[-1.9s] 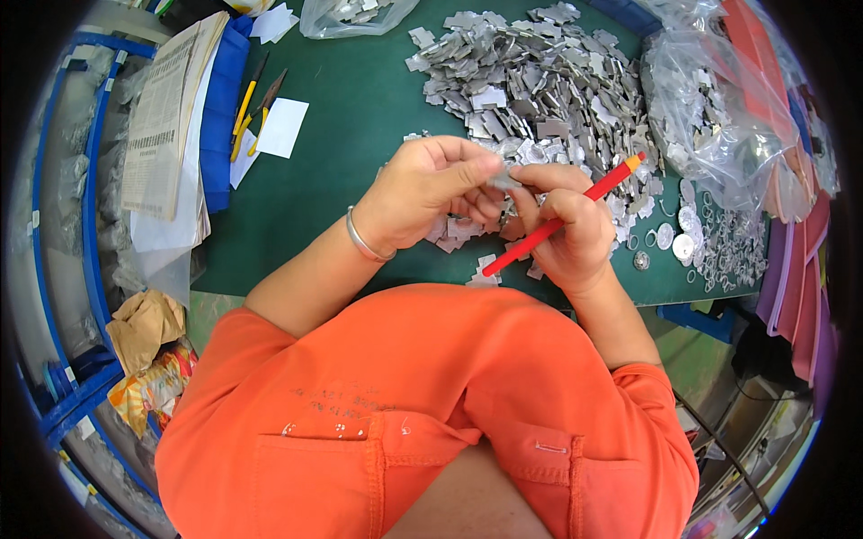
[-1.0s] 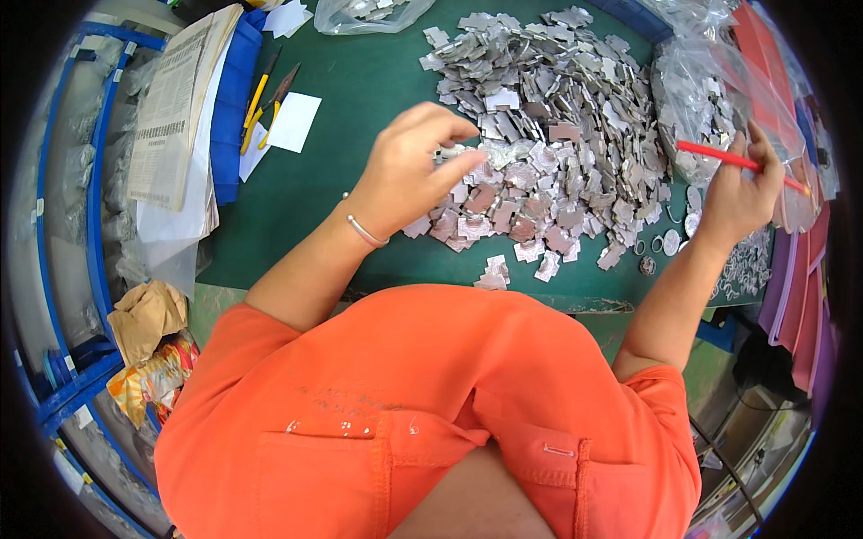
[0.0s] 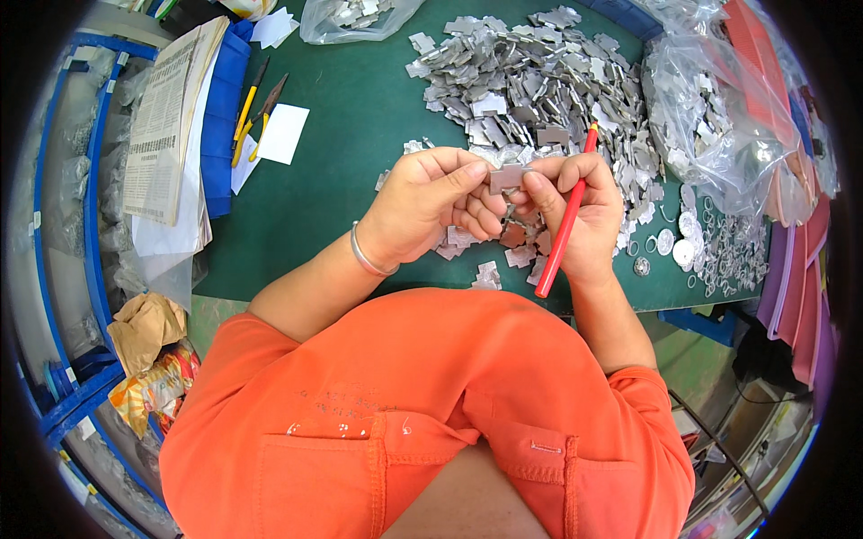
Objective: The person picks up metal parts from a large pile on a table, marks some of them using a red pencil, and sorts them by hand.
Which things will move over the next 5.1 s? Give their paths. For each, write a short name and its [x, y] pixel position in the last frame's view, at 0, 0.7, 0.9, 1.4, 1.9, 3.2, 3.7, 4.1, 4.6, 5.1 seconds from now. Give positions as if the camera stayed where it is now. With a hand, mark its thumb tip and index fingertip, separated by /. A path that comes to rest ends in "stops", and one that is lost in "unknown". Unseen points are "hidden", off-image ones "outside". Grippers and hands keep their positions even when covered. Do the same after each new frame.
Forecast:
red pencil: [568, 212] [566, 212] [567, 205] [669, 44] [555, 189] [573, 206] [741, 152] [578, 178] [571, 200] [576, 199]
flat silver metal part: hidden hidden hidden hidden [495, 158] [504, 181] hidden hidden hidden hidden
flat silver metal part: hidden hidden hidden hidden hidden hidden hidden [489, 167] [506, 175] [505, 171]
left hand: [475, 161]/[496, 177] [487, 191]/[493, 178] [484, 190]/[486, 178] [442, 155]/[441, 145] [474, 171]/[473, 150] [477, 185]/[480, 171] [446, 136]/[444, 128] [478, 168]/[471, 155] [490, 171]/[489, 159] [486, 181]/[486, 166]
right hand: [532, 178]/[561, 186] [536, 183]/[563, 183] [523, 182]/[553, 179] [638, 22]/[645, 31] [524, 175]/[551, 174] [544, 167]/[558, 170] [734, 127]/[743, 135] [553, 159]/[571, 160] [525, 180]/[552, 191] [544, 163]/[560, 168]

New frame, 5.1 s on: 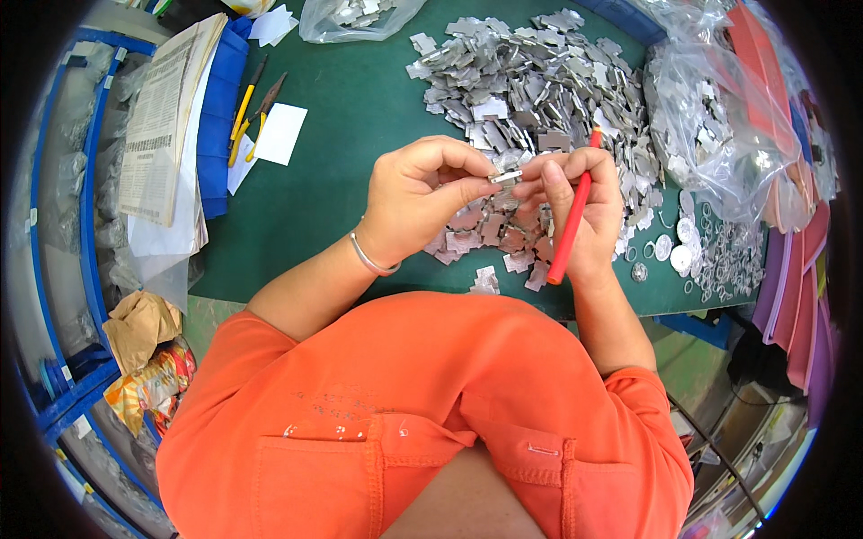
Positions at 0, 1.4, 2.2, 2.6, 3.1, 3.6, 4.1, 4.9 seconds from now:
red pencil: [576, 206] [578, 192] [570, 211] [717, 166] [557, 183] [576, 228] [587, 231] [751, 172]
flat silver metal part: hidden hidden hidden hidden [491, 134] [521, 193] [515, 199] hidden
left hand: [486, 186]/[487, 171] [495, 153]/[490, 143] [489, 185]/[505, 175] [490, 127]/[494, 95] [473, 144]/[482, 131] [497, 194]/[504, 176] [491, 199]/[497, 187] [464, 115]/[458, 94]
right hand: [545, 169]/[561, 174] [537, 179]/[568, 183] [537, 182]/[565, 192] [703, 127]/[715, 142] [523, 173]/[548, 169] [542, 198]/[557, 219] [560, 191]/[576, 195] [739, 140]/[748, 155]

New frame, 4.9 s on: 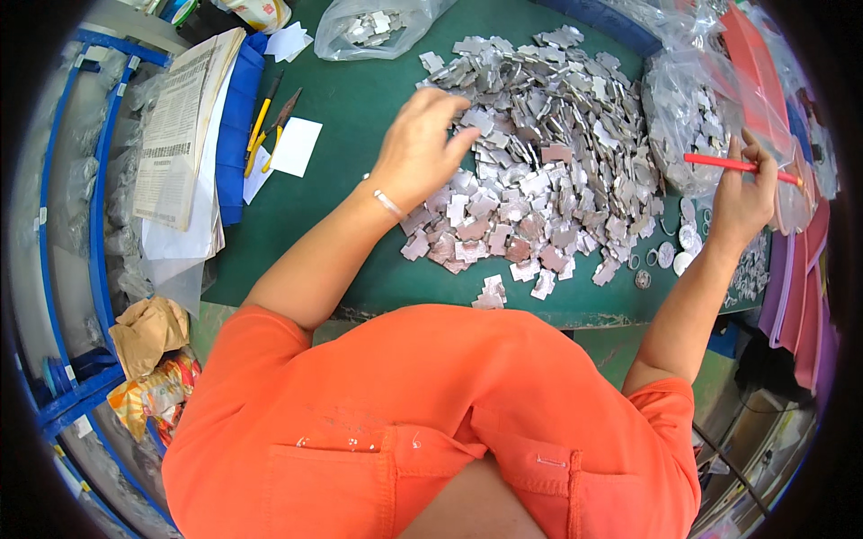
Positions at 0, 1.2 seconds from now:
red pencil: [743, 167] [552, 195]
left hand: [466, 130]/[461, 110] [490, 174]/[488, 163]
right hand: [730, 137]/[739, 150] [512, 180]/[545, 176]

